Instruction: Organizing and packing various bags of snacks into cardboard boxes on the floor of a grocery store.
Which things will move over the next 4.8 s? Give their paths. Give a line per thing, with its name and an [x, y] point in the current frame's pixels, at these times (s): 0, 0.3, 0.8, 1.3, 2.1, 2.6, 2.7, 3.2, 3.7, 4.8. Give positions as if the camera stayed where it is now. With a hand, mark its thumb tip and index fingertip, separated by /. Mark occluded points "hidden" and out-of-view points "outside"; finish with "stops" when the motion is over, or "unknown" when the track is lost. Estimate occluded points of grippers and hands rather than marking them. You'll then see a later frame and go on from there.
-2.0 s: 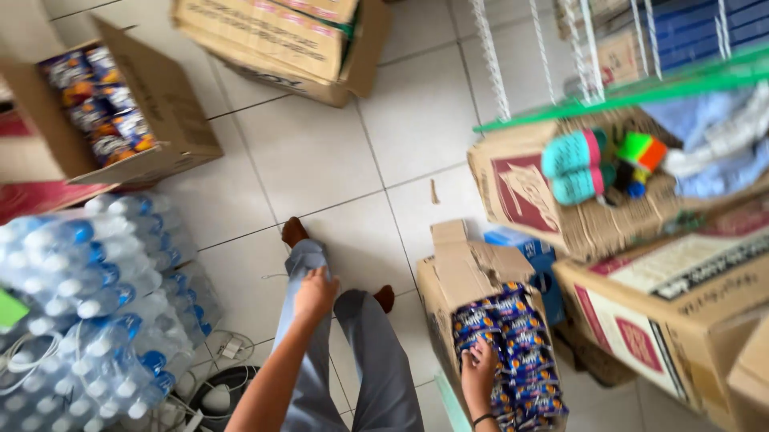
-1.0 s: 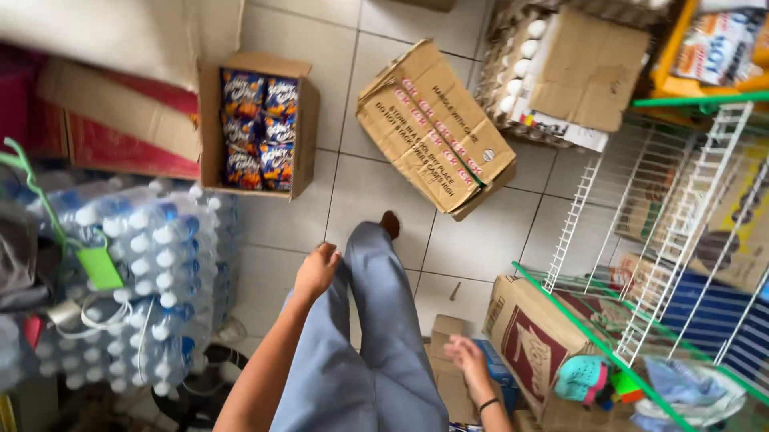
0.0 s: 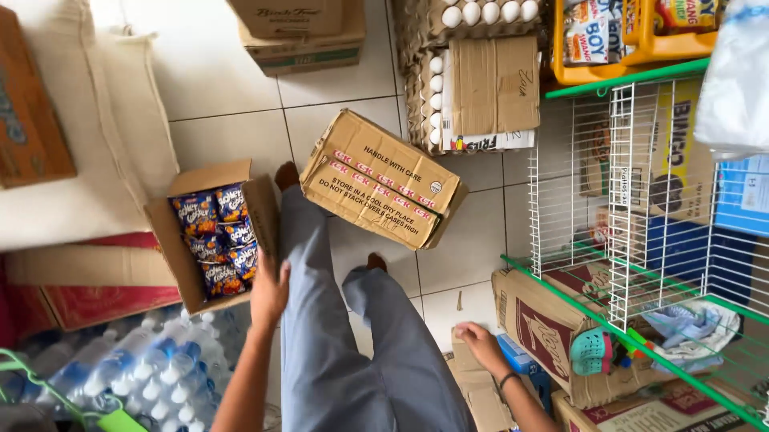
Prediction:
open cardboard box of Piattos chip bags: [288, 14] [288, 14] outside outside [367, 11] [351, 31] [350, 40] [313, 85] [318, 154] [246, 102]
URC cardboard box of dark green snack bags: [306, 53] [306, 53] [306, 53] [306, 53] [306, 53] [306, 53] [306, 53] [306, 53] [306, 53] [382, 91]
left hand: [289, 266]/[262, 249] [318, 85]/[293, 43] [341, 86]/[341, 67] [368, 108]/[343, 71] [358, 116]/[309, 61] [351, 120]/[302, 79] [338, 120]/[301, 95] [308, 182]/[303, 171] [316, 259]/[311, 249] [286, 169]/[266, 143]
right hand: [464, 331]/[458, 327] [446, 297]/[441, 292] [450, 275]/[445, 275] [445, 200]/[439, 199] [451, 73]/[465, 44] [417, 93]/[425, 92] [419, 97]/[427, 96] [416, 158]/[418, 159] [432, 200]/[427, 186] [392, 149]/[408, 136]

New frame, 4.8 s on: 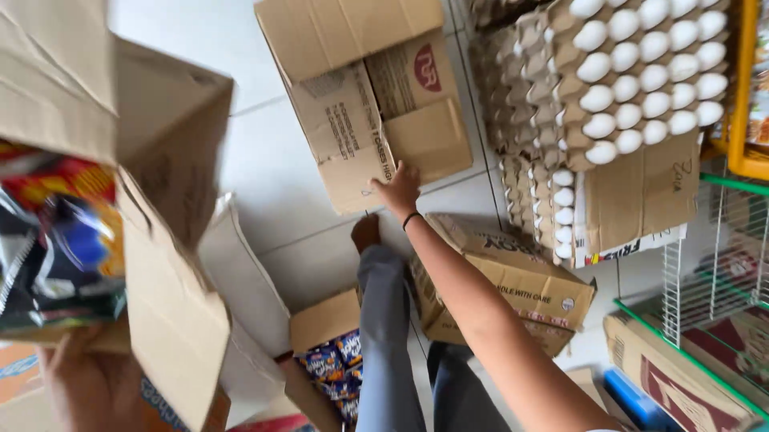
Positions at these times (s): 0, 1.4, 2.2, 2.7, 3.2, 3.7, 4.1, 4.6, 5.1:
open cardboard box of Piattos chip bags: [72, 228] [125, 97] hidden hidden [328, 205] [405, 256] [355, 252] [386, 278] [303, 186]
URC cardboard box of dark green snack bags: [367, 102] [379, 87] outside stops
'Handle with care' cardboard box with pink-printed tape: [511, 288] [511, 288] [579, 387] outside stops
left hand: [117, 342]/[83, 309] [177, 176]/[183, 169] unknown
right hand: [373, 190]/[398, 167] [388, 226]/[385, 212] [447, 345]/[451, 332] outside outside outside outside outside outside

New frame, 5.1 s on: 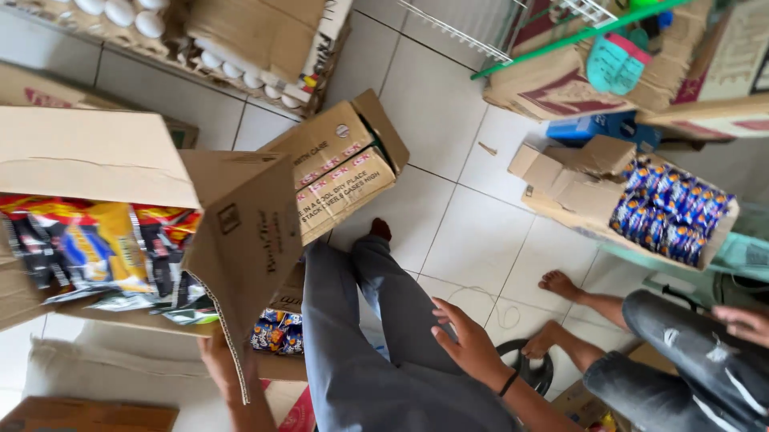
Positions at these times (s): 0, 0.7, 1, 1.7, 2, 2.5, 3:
open cardboard box of Piattos chip bags: [114, 252] outside outside [63, 210] [63, 210] [63, 210] hidden
'Handle with care' cardboard box with pink-printed tape: [336, 168] [336, 168] [336, 168] [287, 187] [292, 185] [300, 186] [313, 222]
left hand: [230, 333]/[228, 322] [46, 347]/[27, 349] [83, 285]/[62, 296] [254, 245]/[232, 232] [274, 228]/[256, 216] [274, 248]/[261, 255] [284, 245]/[263, 242]
right hand: [432, 331]/[433, 297] [409, 283]/[404, 259] [403, 277]/[399, 254] [413, 213]/[413, 208] [351, 178]/[346, 151] [369, 172]/[372, 151] [398, 170]/[398, 170]

